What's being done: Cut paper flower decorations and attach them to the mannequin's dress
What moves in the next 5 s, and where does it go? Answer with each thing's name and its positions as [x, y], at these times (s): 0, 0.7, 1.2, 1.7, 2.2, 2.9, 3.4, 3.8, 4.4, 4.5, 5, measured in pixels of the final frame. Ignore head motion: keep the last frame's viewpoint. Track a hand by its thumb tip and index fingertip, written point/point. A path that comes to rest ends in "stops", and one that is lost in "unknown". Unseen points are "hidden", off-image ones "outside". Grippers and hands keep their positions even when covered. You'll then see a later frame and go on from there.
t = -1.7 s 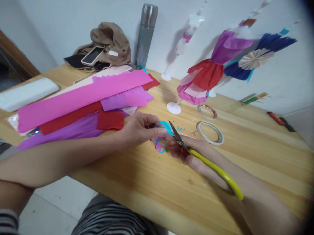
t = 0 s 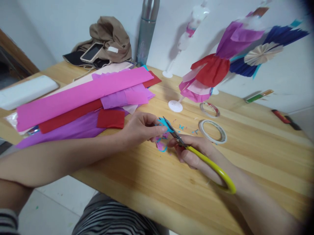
left hand: [170, 130]/[164, 135] [172, 130]/[165, 138] [169, 123]/[164, 114] [166, 126]/[167, 115] [165, 124]/[161, 121] [163, 125]/[158, 124] [167, 128]/[159, 126] [171, 126]/[160, 125] [172, 129]/[161, 129] [171, 125]/[160, 130] [175, 127]/[164, 134]
right hand: [180, 152]/[165, 150] [179, 150]/[163, 148] [177, 149]/[164, 150] [171, 155]/[162, 149] [171, 153]/[161, 148] [170, 151]/[160, 143] [171, 149]/[158, 139] [172, 147]/[159, 143] [172, 149]/[160, 143] [171, 151]/[160, 144] [171, 148]/[163, 147]

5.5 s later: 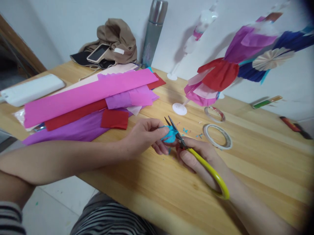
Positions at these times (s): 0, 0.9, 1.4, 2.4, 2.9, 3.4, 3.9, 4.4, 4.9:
scissors with yellow and red handles: [187, 148] [198, 143] [200, 149] [205, 155] [238, 152] [229, 145] stops
turquoise paper cutout: [169, 134] [168, 132] [165, 141] [168, 147] stops
white tape roll: [218, 136] [218, 136] [218, 136] [218, 136] [218, 136] [225, 131] [250, 110] [246, 104] [255, 96]
left hand: [176, 130]/[170, 140] [170, 128]/[164, 138] [160, 144]/[154, 146] [161, 118]/[148, 126] [160, 121]/[150, 131] [171, 129]/[159, 137] [206, 121]/[209, 119] [211, 133]/[209, 131] [218, 116]/[218, 121]
right hand: [177, 150]/[165, 149] [180, 141]/[187, 142] [198, 149]/[187, 142] [201, 157]/[187, 142] [171, 141]/[166, 142] [222, 142]/[218, 142] [236, 124]/[235, 129] [237, 112]/[228, 120] [236, 117]/[223, 122]

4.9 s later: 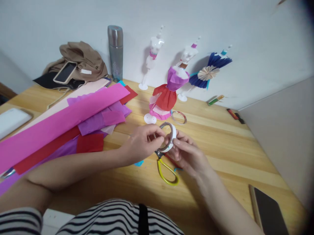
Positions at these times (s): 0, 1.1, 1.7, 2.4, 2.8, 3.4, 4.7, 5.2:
white tape roll: [166, 138] [160, 143] [166, 150] [165, 152] [162, 145] [163, 140] stops
left hand: [163, 138]/[164, 141] [160, 129]/[159, 139] [161, 138]/[158, 143] [163, 149]/[158, 150] [163, 141]/[157, 139] [160, 133]/[156, 137] [162, 134]/[162, 137] [160, 135]/[160, 139]
right hand: [172, 139]/[169, 140] [165, 150]/[161, 141] [165, 143]/[163, 147] [160, 147]/[158, 146] [162, 149]/[156, 144] [164, 139]/[155, 137] [166, 136]/[166, 140] [163, 138]/[160, 137]

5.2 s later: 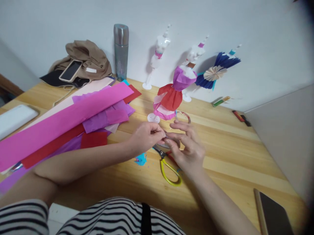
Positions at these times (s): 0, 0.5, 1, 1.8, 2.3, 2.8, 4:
scissors with yellow and red handles: [167, 163] [167, 163] [167, 163] [168, 165] [172, 165] [177, 166] [177, 168]
white tape roll: [168, 141] [168, 140] [168, 141] [172, 136] [181, 133] [181, 137] [174, 144]
left hand: [164, 135]/[165, 139] [164, 132]/[163, 135] [164, 134]/[163, 139] [163, 127]/[161, 131] [173, 131]/[161, 134] [169, 134]/[163, 142] [169, 138]/[164, 145]
right hand: [167, 138]/[165, 137] [192, 131]/[188, 143] [171, 139]/[167, 141] [176, 170]/[165, 153] unknown

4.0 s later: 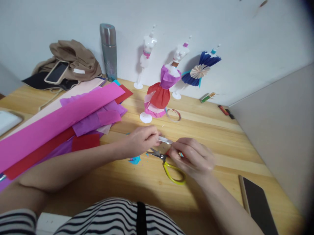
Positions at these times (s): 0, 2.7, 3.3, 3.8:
scissors with yellow and red handles: [168, 163] [167, 163] [168, 163] [174, 176]
white tape roll: [164, 141] [166, 131] [163, 128] [163, 130]
left hand: [159, 135]/[155, 142] [153, 123]/[148, 127] [150, 120]/[147, 122] [152, 122]/[150, 123]
right hand: [176, 143]/[172, 149] [172, 167]/[163, 152] [171, 164]/[166, 154] [174, 184]/[168, 158]

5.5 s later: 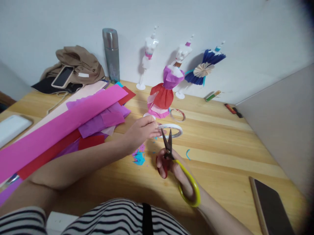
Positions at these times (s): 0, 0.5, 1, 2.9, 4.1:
scissors with yellow and red handles: [174, 163] [175, 163] [169, 172] [166, 171] [166, 171]
white tape roll: [170, 131] [170, 130] [171, 134] [171, 135] [158, 141]
left hand: [158, 123]/[159, 126] [160, 124]/[159, 127] [162, 128]/[159, 133] [165, 137]/[172, 139] [166, 146]/[163, 148]
right hand: [170, 163]/[157, 157] [171, 165]/[160, 157] [176, 167]/[165, 158] [177, 137]/[171, 141] [153, 141]/[150, 150]

